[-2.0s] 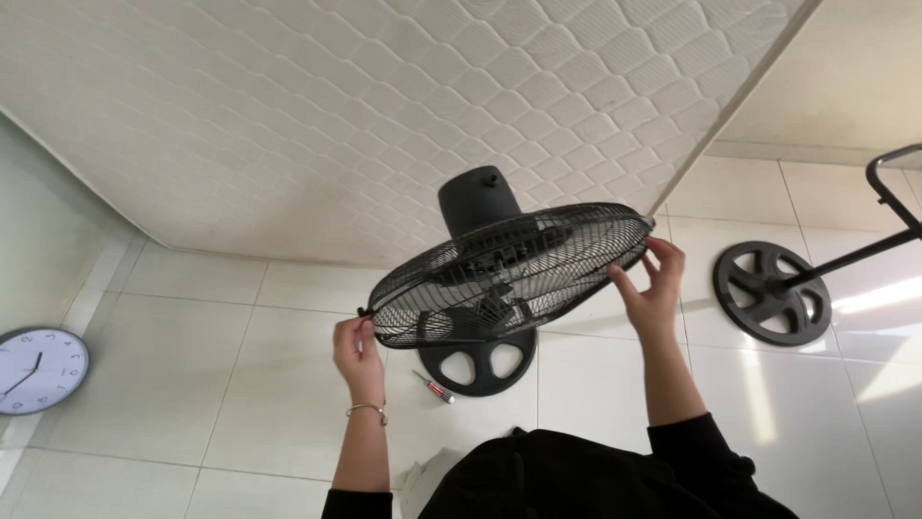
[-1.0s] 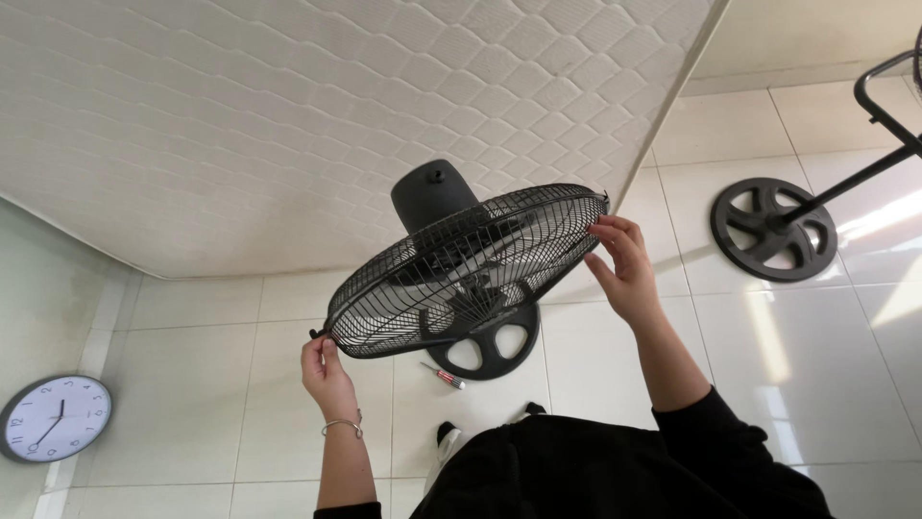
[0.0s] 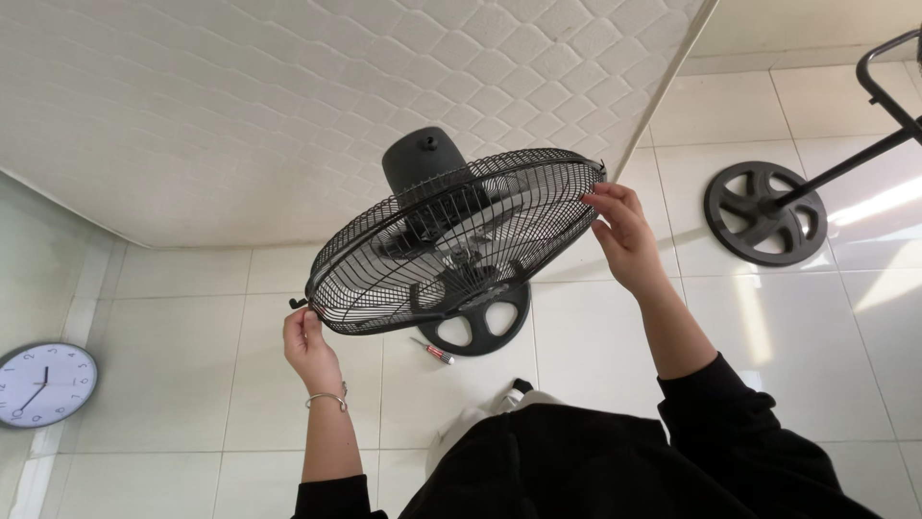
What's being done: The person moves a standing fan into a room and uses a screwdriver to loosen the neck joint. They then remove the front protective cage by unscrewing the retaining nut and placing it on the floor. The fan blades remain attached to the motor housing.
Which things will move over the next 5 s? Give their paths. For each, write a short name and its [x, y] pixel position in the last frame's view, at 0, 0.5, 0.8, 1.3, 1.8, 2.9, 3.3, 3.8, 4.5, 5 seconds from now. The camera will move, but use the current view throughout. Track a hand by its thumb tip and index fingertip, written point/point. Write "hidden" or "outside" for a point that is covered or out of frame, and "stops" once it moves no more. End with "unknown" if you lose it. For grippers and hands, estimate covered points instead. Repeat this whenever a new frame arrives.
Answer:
black standing fan: [452, 235] [454, 235] [480, 219] [506, 215] [514, 208] [521, 181] [524, 178] [526, 170] [525, 176] [531, 186]
round black wire front fan cage: [458, 257] [463, 253] [472, 241] [489, 248] [496, 241] [495, 220] [503, 215] [505, 210] [504, 212] [508, 221]
left hand: [311, 313]/[316, 311] [316, 306]/[316, 304] [342, 298]/[318, 289] [602, 159]/[596, 155] [608, 162]/[601, 159] [601, 141]/[578, 150] [595, 137]/[577, 148] [597, 141]/[583, 149] [592, 143]/[582, 150] [589, 151]/[582, 158]
right hand: [596, 226]/[586, 201] [590, 230]/[586, 204] [612, 231]/[601, 208] [633, 194]/[624, 171] [624, 189]/[614, 173] [616, 180]/[611, 161] [611, 170]/[609, 152] [613, 179]/[617, 158] [615, 186]/[617, 167] [616, 187]/[617, 166]

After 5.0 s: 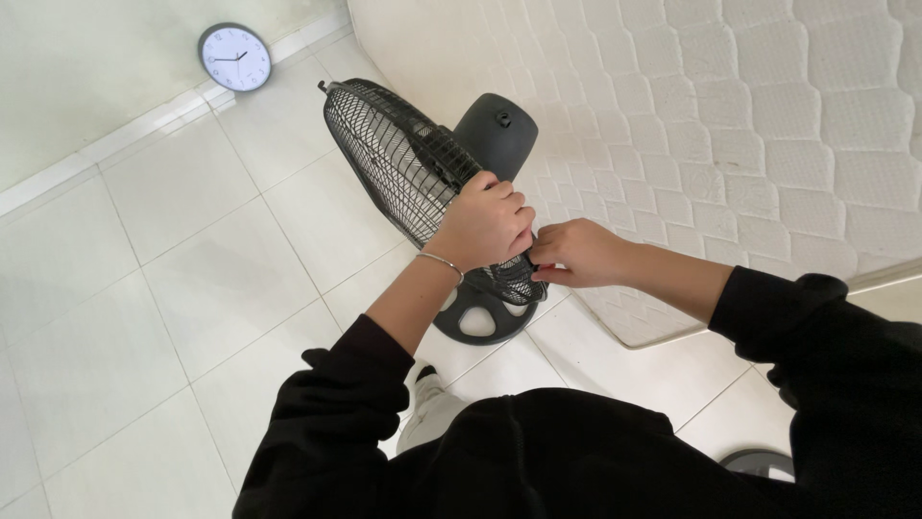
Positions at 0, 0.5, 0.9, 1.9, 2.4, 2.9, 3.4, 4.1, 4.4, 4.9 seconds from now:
left hand: [527, 224]/[515, 223] [530, 224]/[518, 220] [530, 227]/[516, 220] [529, 223]/[514, 219] [530, 228]/[519, 221] [530, 229]/[518, 223] [527, 232]/[515, 223] [530, 236]/[516, 230] [523, 230]/[510, 226] [523, 259]/[538, 245]
right hand: [539, 282]/[557, 270] [539, 280]/[549, 267] [590, 276]/[569, 259] [532, 277]/[553, 267] [533, 277]/[554, 270] [531, 278]/[557, 274] [639, 250]/[605, 237] [539, 344]/[564, 310] [590, 339]/[577, 356] [562, 394]/[568, 342]

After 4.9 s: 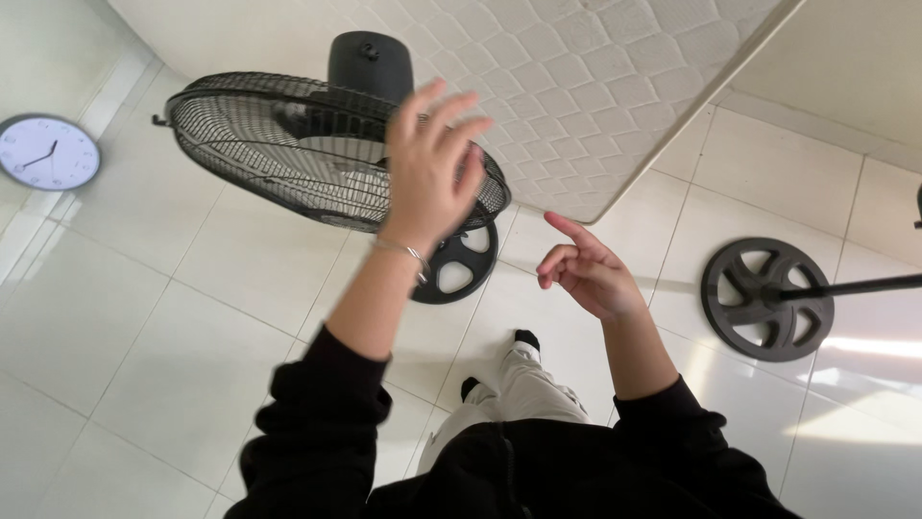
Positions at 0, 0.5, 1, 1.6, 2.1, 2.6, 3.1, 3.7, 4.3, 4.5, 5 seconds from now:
black standing fan: [377, 156] [377, 156] [377, 156] [409, 114] [408, 127] [403, 138] [387, 152] [426, 148] [421, 140] stops
round black wire front fan cage: [331, 164] [331, 164] [331, 164] [360, 151] [356, 156] [345, 164] [332, 166] [358, 161] [356, 159] [354, 163] [368, 161]
left hand: [477, 153]/[483, 130] [526, 256]/[531, 254] [485, 151]/[472, 134] [487, 91]/[455, 105] [478, 95]/[451, 110] [469, 102]/[443, 116] [520, 151]/[499, 123] [510, 196]/[483, 155] [509, 190]/[482, 156] [510, 191]/[484, 151] [509, 177]/[507, 160]
right hand: [572, 264]/[552, 218] [545, 320]/[511, 260] [519, 293]/[520, 273] [500, 206]/[492, 222] [497, 206]/[499, 208] [500, 191]/[496, 205] [489, 207]/[486, 222] [491, 212]/[489, 230] [492, 218]/[488, 232] [500, 217]/[488, 231] [516, 199]/[507, 184]

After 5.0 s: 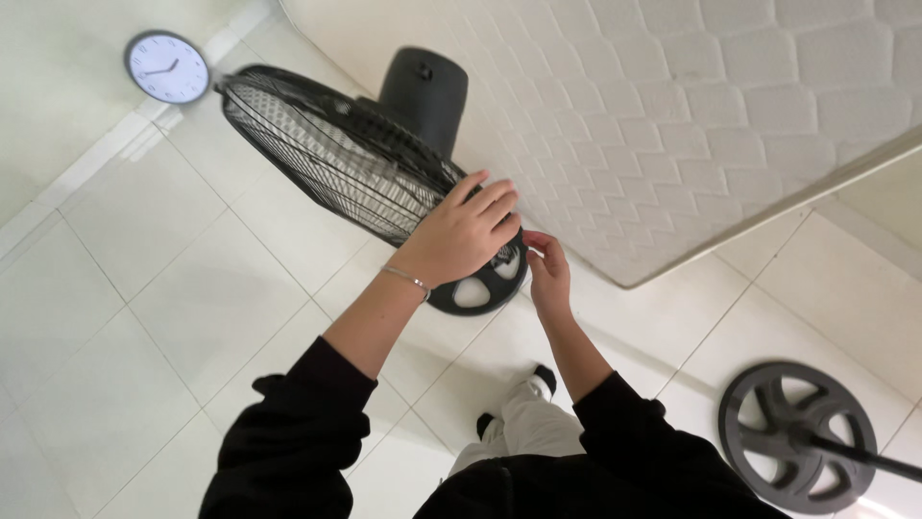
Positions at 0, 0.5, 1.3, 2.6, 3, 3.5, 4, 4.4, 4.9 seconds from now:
black standing fan: [418, 170] [377, 178] [315, 172] [319, 179] [300, 173] [375, 117] [381, 88] [388, 65] [363, 87]
round black wire front fan cage: [360, 176] [325, 180] [290, 185] [296, 189] [261, 179] [320, 128] [333, 113] [339, 95] [325, 113]
left hand: [504, 234]/[506, 216] [230, 114]/[192, 85] [239, 133]/[212, 114] [241, 143]/[221, 134] [321, 154]/[306, 125] [460, 190]/[450, 182] [461, 185]/[462, 184] [467, 183]/[464, 183] [477, 192]/[479, 167]
right hand: [526, 250]/[523, 232] [497, 256]/[511, 246] [468, 266]/[510, 253] [497, 256]/[521, 247] [485, 230]/[494, 208] [500, 232]/[518, 215] [507, 229]/[527, 214] [512, 225]/[532, 211] [540, 179]/[540, 137]

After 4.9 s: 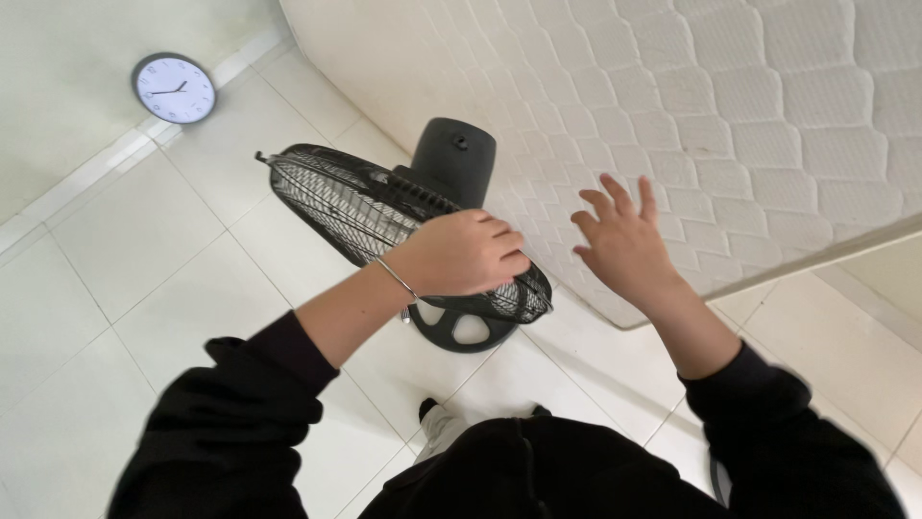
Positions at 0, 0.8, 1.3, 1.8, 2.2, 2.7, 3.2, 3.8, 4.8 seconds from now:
black standing fan: [439, 228] [428, 236] [429, 238] [434, 238] [430, 238] [413, 242] [407, 245] [401, 244] [409, 238]
round black wire front fan cage: [401, 245] [380, 253] [386, 257] [404, 261] [397, 261] [368, 267] [349, 273] [344, 275] [367, 301]
left hand: [509, 282]/[513, 260] [252, 178]/[258, 167] [269, 214]/[261, 206] [288, 250]/[257, 242] [261, 219]/[273, 222] [280, 220]/[277, 211] [293, 195]/[289, 198] [280, 196]/[271, 209] [268, 211]/[263, 229]
right hand: [562, 261]/[563, 223] [484, 329]/[486, 325] [471, 328]/[500, 312] [476, 305]/[522, 299] [455, 303]/[500, 293] [395, 278]/[412, 250] [416, 233]/[428, 202] [421, 218]/[422, 217] [566, 274]/[550, 270]

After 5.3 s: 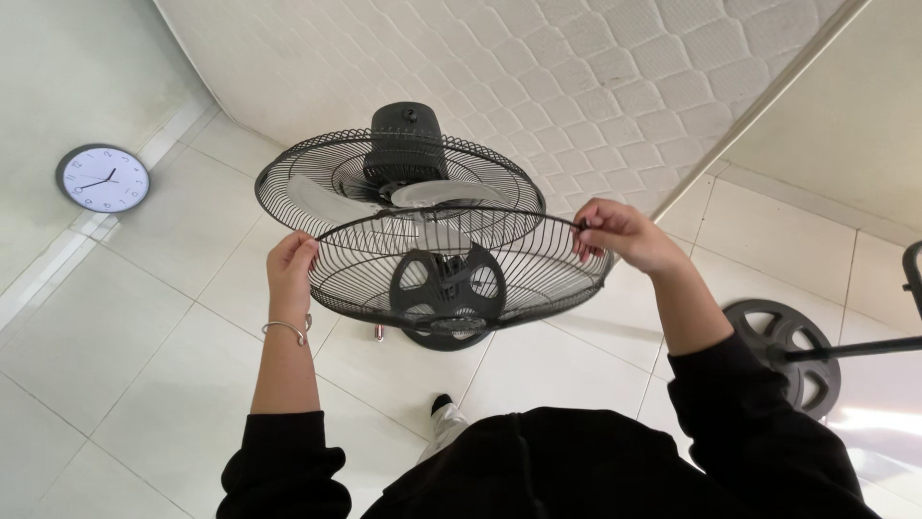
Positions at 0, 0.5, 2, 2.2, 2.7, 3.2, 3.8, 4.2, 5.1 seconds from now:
round black wire front fan cage: [454, 274] [466, 297] [251, 342] [222, 337] [230, 319] [254, 333] [272, 351] [317, 335] [281, 373]
left hand: [313, 241]/[316, 252] [288, 246]/[309, 281] [117, 416]/[126, 386] [71, 412]/[83, 391] [140, 433]/[129, 417] [181, 340]/[172, 310] [188, 261]/[178, 264] [207, 252]/[193, 245] [159, 218]/[183, 234]
right hand: [584, 233]/[578, 229] [609, 280]/[605, 269] [376, 299]/[384, 286] [344, 331]/[359, 293] [352, 299]/[352, 270] [302, 302]/[297, 291] [250, 248]/[283, 228] [234, 235]/[277, 213] [254, 241]/[295, 234]

